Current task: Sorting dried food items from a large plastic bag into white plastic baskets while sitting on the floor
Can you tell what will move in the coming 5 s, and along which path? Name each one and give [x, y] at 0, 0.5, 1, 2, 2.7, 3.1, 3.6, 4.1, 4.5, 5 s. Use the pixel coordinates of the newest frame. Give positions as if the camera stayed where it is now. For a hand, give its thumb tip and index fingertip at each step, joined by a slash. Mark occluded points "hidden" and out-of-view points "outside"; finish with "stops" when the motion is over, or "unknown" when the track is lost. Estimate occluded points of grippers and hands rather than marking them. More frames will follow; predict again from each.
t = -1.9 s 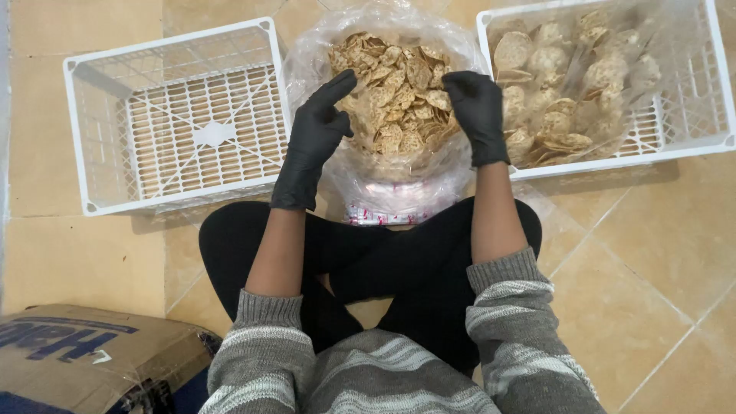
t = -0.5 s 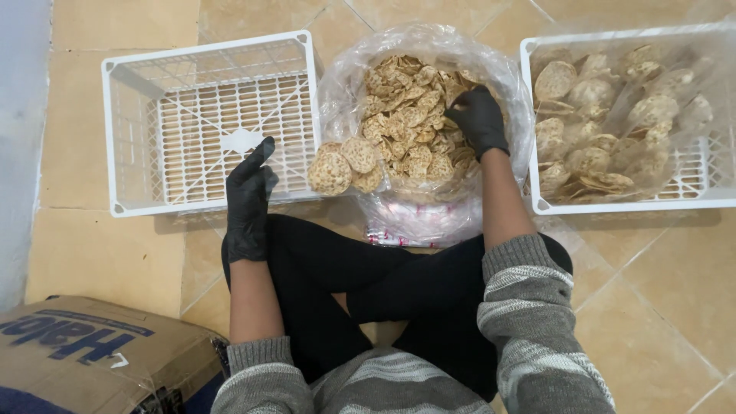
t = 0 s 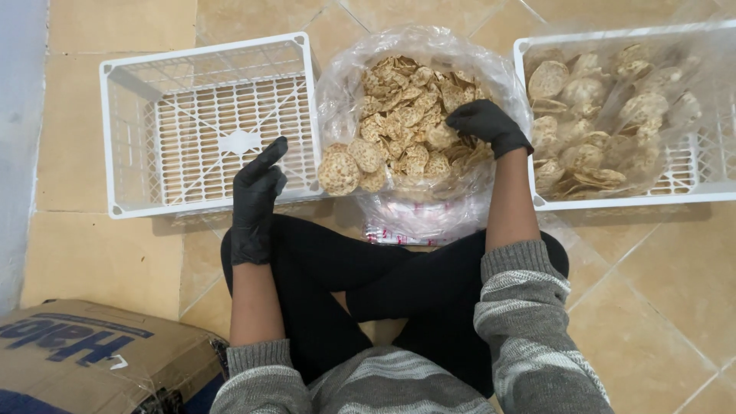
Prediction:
small clear bag of chips: [347, 167] [383, 145] [407, 158] [401, 169] [397, 172] [401, 168] [363, 146] [335, 162] [346, 157] [364, 148]
round tan chip: [444, 135] [443, 117] [403, 130] hidden hidden hidden hidden hidden hidden hidden
left hand: [283, 172]/[280, 147] [349, 160]/[364, 123] [384, 153]/[391, 121] [383, 165]/[394, 131] [378, 170]/[390, 135] [370, 168]/[380, 130] [309, 156]/[317, 117] [257, 160]/[255, 135] [285, 148]/[280, 120] [338, 148]/[343, 116]
right hand: [446, 126]/[447, 122] [449, 105]/[450, 98] [409, 135]/[412, 124] [397, 166]/[401, 161] [401, 174]/[402, 168] [396, 146]/[399, 140] [489, 96]/[483, 90] [455, 139]/[467, 112] [467, 122]/[469, 110] [458, 101]/[456, 82]

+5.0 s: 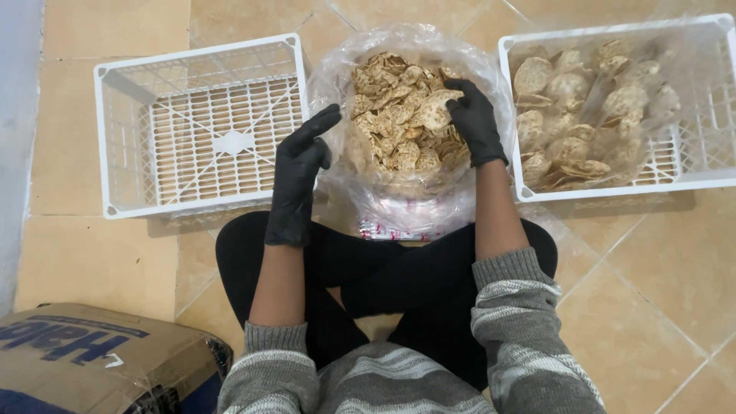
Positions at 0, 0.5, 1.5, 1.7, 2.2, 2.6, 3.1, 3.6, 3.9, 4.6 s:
small clear bag of chips: [354, 147] [376, 142] [403, 153] [402, 153] [405, 162] [404, 158] [379, 134] [371, 132] [369, 140] [395, 144]
round tan chip: [437, 109] [417, 95] [411, 118] [409, 118] hidden hidden hidden hidden hidden hidden
left hand: [328, 148]/[333, 116] [354, 137]/[368, 98] [385, 125]/[401, 93] [386, 124]/[401, 91] [395, 134]/[410, 96] [379, 137]/[391, 106] [352, 134]/[363, 103] [342, 143]/[355, 108] [342, 148]/[354, 121] [373, 132]/[383, 100]
right hand: [446, 102]/[444, 84] [434, 105]/[426, 83] [414, 148]/[417, 133] [415, 142]/[417, 135] [414, 136]/[416, 132] [417, 134]/[411, 126] [494, 73]/[488, 64] [420, 122]/[421, 92] [426, 111]/[430, 95] [405, 108]/[405, 93]

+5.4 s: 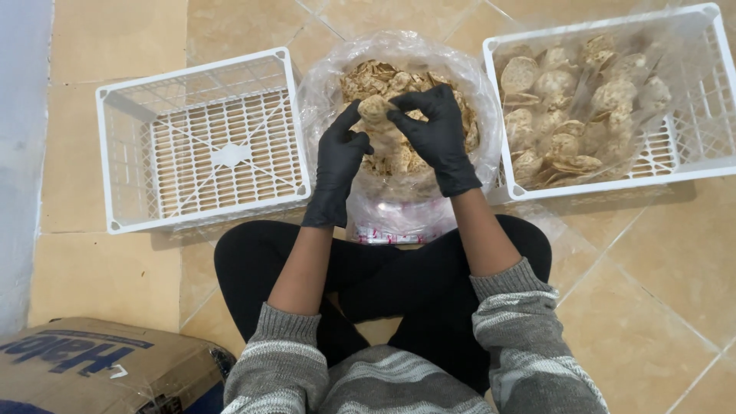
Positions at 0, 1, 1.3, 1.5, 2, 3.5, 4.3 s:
small clear bag of chips: [383, 149] [363, 144] [357, 145] [358, 146] [361, 145] [374, 159] [409, 212]
round tan chip: hidden hidden hidden hidden [419, 119] [370, 130] hidden
left hand: [366, 138]/[362, 100] [343, 148]/[339, 112] [334, 148]/[329, 110] [337, 150]/[333, 112] [341, 150]/[340, 114] [353, 141]/[353, 106] [397, 250]/[387, 205]
right hand: [387, 115]/[396, 100] [419, 82]/[416, 76] [434, 124]/[435, 124] [423, 156]/[428, 150] [427, 117]/[431, 105] [370, 135]/[373, 134] [475, 142]/[463, 140]

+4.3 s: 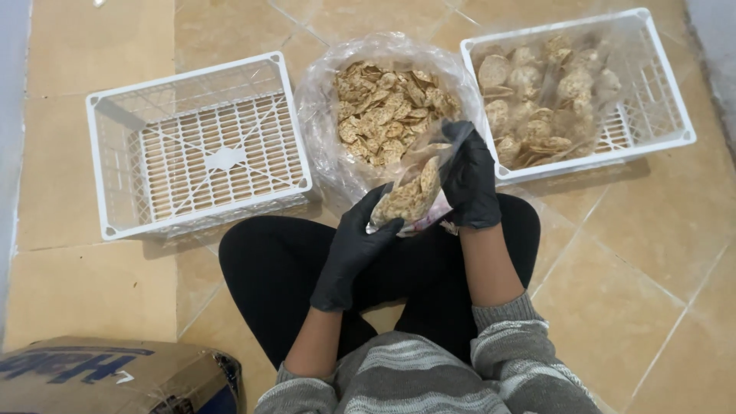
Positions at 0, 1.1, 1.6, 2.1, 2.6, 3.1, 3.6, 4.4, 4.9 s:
small clear bag of chips: [414, 190] [634, 109] [601, 128] [610, 118] [609, 125] [603, 113] [616, 134] stops
left hand: [407, 224]/[393, 185] [317, 202]/[313, 187] [328, 204]/[327, 190] [328, 204]/[327, 192] [327, 203]/[328, 192] [319, 209]/[319, 200] [338, 219]/[337, 222] [350, 207]/[357, 198] [355, 209]/[359, 197]
right hand: [466, 126]/[455, 126] [696, 72]/[683, 87] [626, 92]/[654, 66] [624, 122]/[613, 93] [641, 105]/[627, 100] [620, 83]/[621, 73] [503, 97]/[506, 86] [418, 160]/[418, 156] [421, 158]/[421, 152]

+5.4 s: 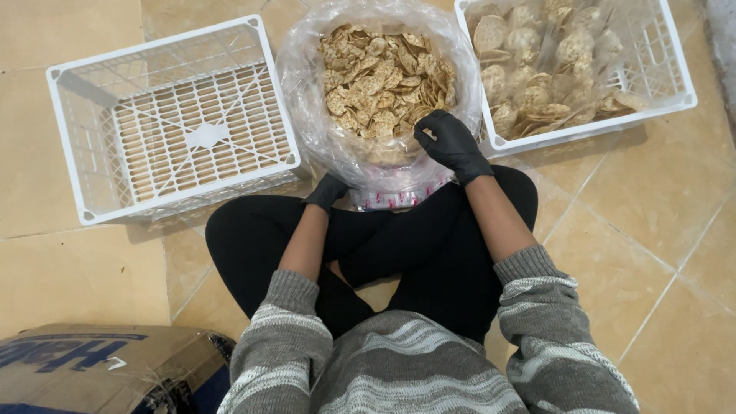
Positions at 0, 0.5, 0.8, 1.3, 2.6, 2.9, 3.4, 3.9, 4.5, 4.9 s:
small clear plastic bag: hidden [342, 185] [316, 213] [324, 214] [366, 197] [365, 191] [365, 191] [372, 187] [377, 176] [333, 66]
left hand: [357, 179]/[354, 167] [350, 173]/[344, 169] [304, 181]/[328, 176] [275, 185]/[296, 163] [359, 185]/[352, 180] [352, 185]/[342, 180] [359, 192]/[355, 187] [378, 192]/[367, 171] [357, 180]/[371, 164] [314, 36]/[317, 2]
right hand: [416, 133]/[416, 128] [415, 133]/[416, 128] [412, 133]/[414, 128] [392, 161]/[362, 168] [364, 196]/[381, 192] [372, 176]/[376, 179] [363, 195]/[363, 175] [371, 187]/[372, 182] [379, 164]/[385, 154] [323, 335]/[317, 289]

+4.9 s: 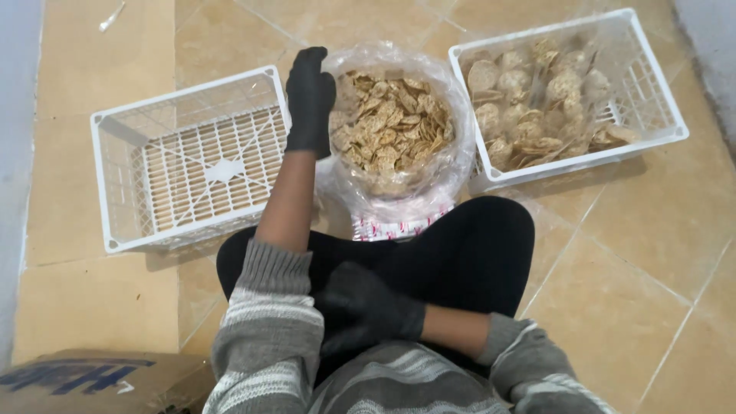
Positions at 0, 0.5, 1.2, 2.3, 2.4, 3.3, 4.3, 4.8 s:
small clear plastic bag: [339, 103] [346, 100] [399, 144] [397, 146] [398, 145] [382, 145] [376, 146] [353, 132]
round tan chip: hidden hidden hidden [407, 113] [405, 118] [383, 127] hidden hidden
left hand: [322, 78]/[325, 49] [320, 51]/[318, 27] [390, 132]/[407, 125] [382, 136]/[388, 119] [384, 136]/[389, 117] [375, 143]/[380, 138] [357, 145]/[359, 120] [339, 125]/[337, 94]
right hand: [321, 351]/[318, 306] [349, 401]/[360, 400] [434, 132]/[435, 134] [419, 118]/[423, 117] [414, 123]/[418, 122] [396, 128]/[392, 123] [398, 121]/[396, 109] [407, 139]/[408, 127]

